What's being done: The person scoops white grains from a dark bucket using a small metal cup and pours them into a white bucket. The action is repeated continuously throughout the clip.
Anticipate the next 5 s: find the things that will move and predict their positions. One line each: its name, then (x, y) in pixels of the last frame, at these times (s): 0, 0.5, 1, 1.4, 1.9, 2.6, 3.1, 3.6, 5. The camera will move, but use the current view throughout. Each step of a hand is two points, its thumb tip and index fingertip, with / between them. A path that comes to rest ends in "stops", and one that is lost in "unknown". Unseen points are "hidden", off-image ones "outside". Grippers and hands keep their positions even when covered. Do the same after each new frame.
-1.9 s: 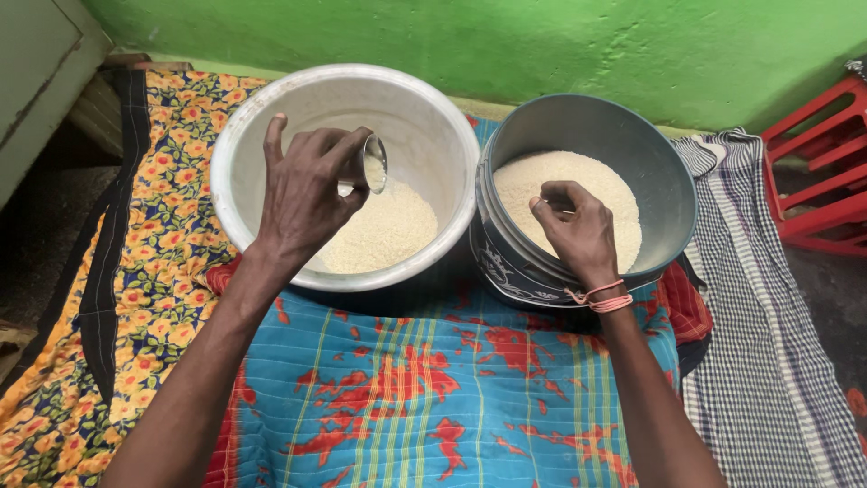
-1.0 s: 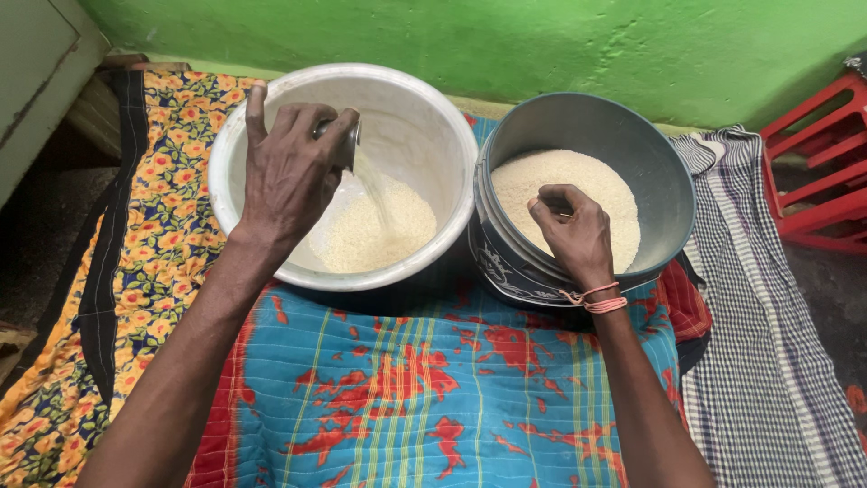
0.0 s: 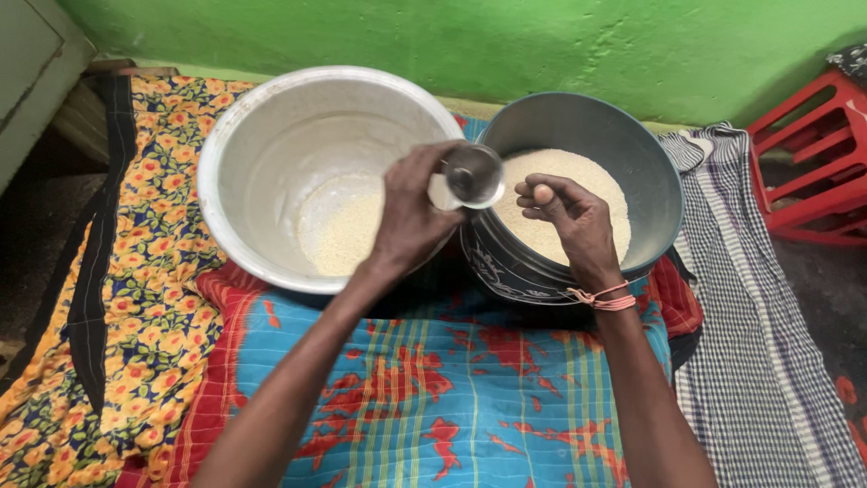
small metal cup: (469, 176) (513, 190) (555, 188) (533, 225) (519, 223) (472, 177) (409, 178) (351, 178) (337, 164)
left hand: (486, 215)/(463, 146) (521, 223)/(510, 161) (441, 203)/(425, 151) (423, 206)/(408, 157) (433, 209)/(419, 161) (472, 222)/(453, 156) (416, 216)/(402, 160) (351, 206)/(346, 153) (324, 187)/(347, 139)
right hand: (539, 190)/(527, 178) (551, 192)/(528, 180) (550, 199)/(569, 172) (532, 239)/(540, 215) (535, 212)/(525, 218) (507, 167)/(480, 172) (498, 181)/(481, 182) (510, 209)/(517, 201) (517, 208)/(526, 197)

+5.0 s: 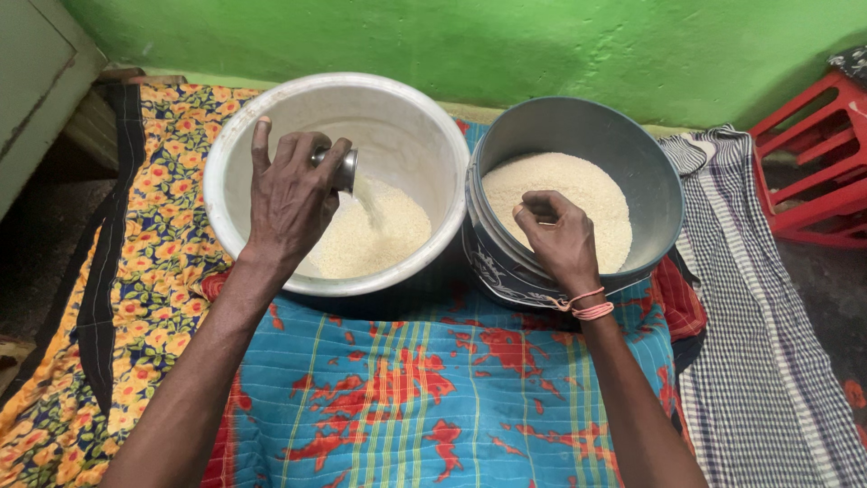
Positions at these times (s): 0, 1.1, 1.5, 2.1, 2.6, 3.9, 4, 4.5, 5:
small metal cup: (337, 168) (450, 175) (501, 191) (560, 186) (532, 206) (499, 168) (486, 164) (422, 156) (362, 160)
left hand: (325, 191)/(347, 143) (450, 214)/(438, 150) (506, 226)/(491, 162) (443, 221)/(433, 173) (429, 228)/(419, 182) (485, 216)/(470, 159) (483, 216)/(465, 154) (428, 198)/(412, 141) (361, 190)/(353, 140)
right hand: (517, 212)/(526, 201) (529, 191)/(527, 177) (545, 187)/(510, 186) (555, 194)/(577, 169) (526, 219)/(541, 205) (538, 161)/(506, 167) (527, 158)/(491, 167) (514, 160)/(503, 156) (523, 198)/(541, 185)

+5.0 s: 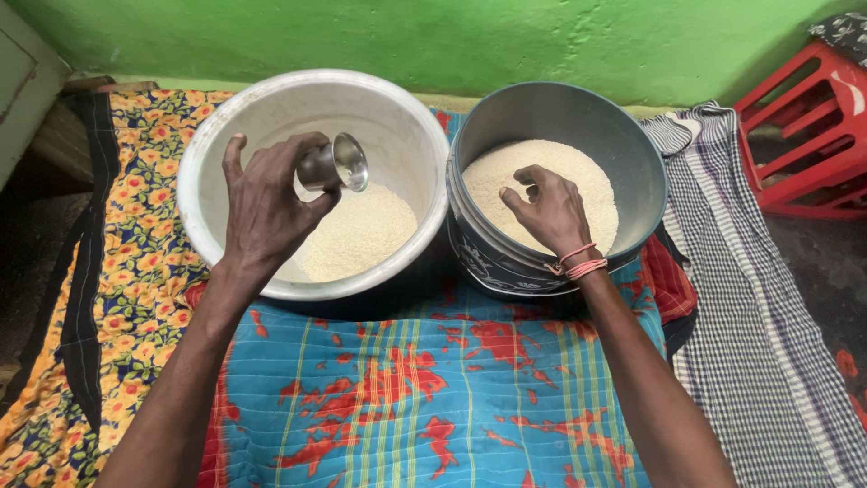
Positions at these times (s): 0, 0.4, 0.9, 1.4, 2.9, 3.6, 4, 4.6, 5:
small metal cup: (335, 164) (324, 154) (311, 146) (305, 143) (506, 152) (540, 186) (523, 229) (503, 206) (501, 157)
left hand: (336, 195)/(323, 144) (318, 183)/(315, 129) (304, 176)/(307, 118) (286, 161)/(302, 119) (428, 184)/(422, 138) (361, 209)/(353, 180) (365, 209)/(356, 180) (388, 209)/(384, 180) (439, 207)/(431, 172)
right hand: (502, 192)/(520, 178) (503, 193)/(520, 181) (502, 193)/(520, 182) (506, 191)/(524, 180) (537, 155)/(517, 153) (530, 196)/(551, 177) (516, 245)/(519, 228) (521, 189)/(516, 204) (531, 145)/(506, 151)

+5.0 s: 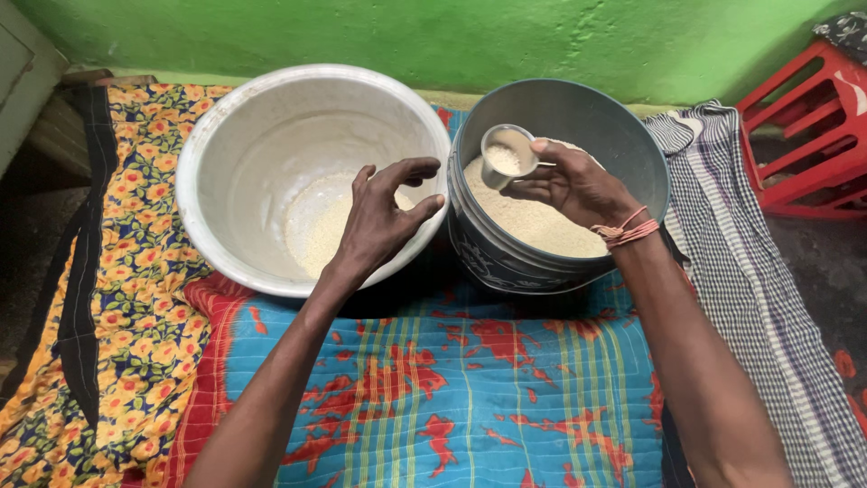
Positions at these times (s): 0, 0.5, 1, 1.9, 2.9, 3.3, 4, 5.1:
small metal cup: (505, 156) (436, 161) (370, 163) (331, 159) (310, 155) (312, 153) (446, 168) (527, 170)
left hand: (443, 205)/(435, 169) (446, 204)/(426, 148) (381, 199)/(364, 135) (329, 193)/(331, 134) (304, 183)/(319, 132) (300, 179)/(320, 134) (451, 207)/(433, 142) (375, 207)/(371, 194)
right hand: (537, 144)/(511, 150) (475, 157)/(445, 164) (501, 164)/(501, 152) (527, 188)/(540, 176) (525, 191)/(538, 180) (525, 192)/(537, 181) (519, 189)/(518, 179) (524, 173)/(556, 150)

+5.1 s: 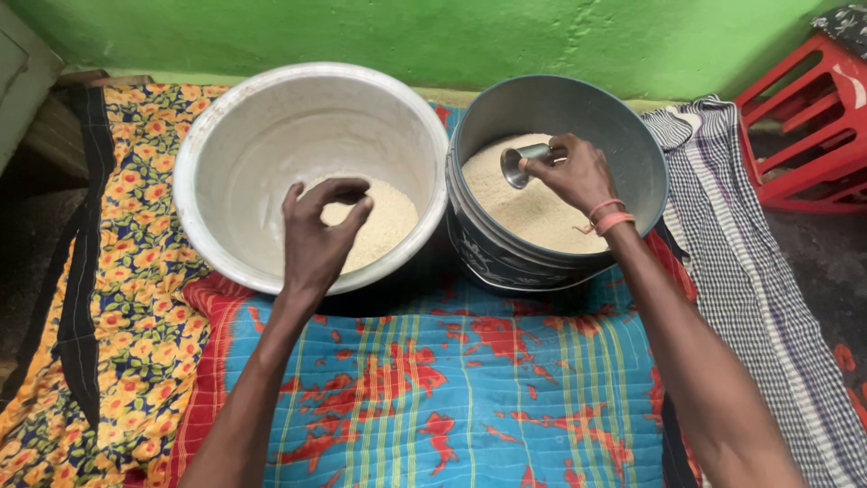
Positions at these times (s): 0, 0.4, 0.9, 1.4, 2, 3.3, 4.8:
small metal cup: (526, 164) (522, 162) (498, 201) (490, 197) (506, 159) (354, 162) (310, 164)
left hand: (371, 203)/(366, 190) (351, 212)/(347, 209) (357, 217)/(352, 210) (379, 215)/(377, 204) (436, 203)/(432, 180) (365, 197)/(338, 145) (304, 191)/(315, 139)
right hand: (522, 167)/(555, 143) (511, 172)/(537, 155) (491, 214)/(505, 199) (504, 181)/(503, 196) (540, 150)/(511, 155) (509, 179)/(516, 166) (508, 187)/(518, 176)

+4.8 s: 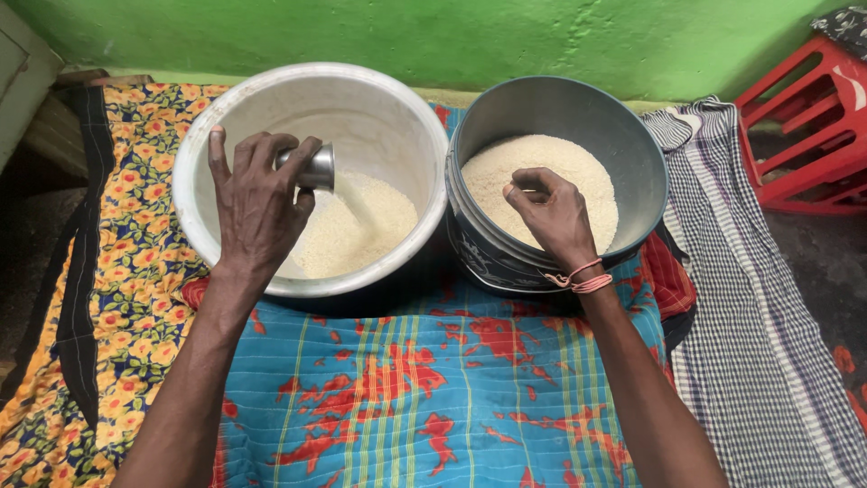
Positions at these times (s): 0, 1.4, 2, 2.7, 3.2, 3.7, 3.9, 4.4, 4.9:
small metal cup: (310, 167) (490, 186) (528, 185) (515, 217) (496, 212) (505, 164) (489, 159) (437, 166) (415, 176)
left hand: (305, 193)/(316, 142) (494, 219)/(478, 154) (401, 218)/(387, 174) (396, 224)/(381, 181) (401, 224)/(388, 183) (416, 216)/(406, 177) (431, 209)/(422, 170) (443, 211)/(420, 155) (428, 215)/(403, 166)
right hand: (507, 189)/(517, 178) (526, 182)/(500, 173) (520, 192)/(542, 166) (513, 233)/(522, 219) (508, 203)/(503, 211) (529, 149)/(504, 159) (522, 143)/(489, 158) (474, 151)/(445, 171) (456, 166)/(441, 175)

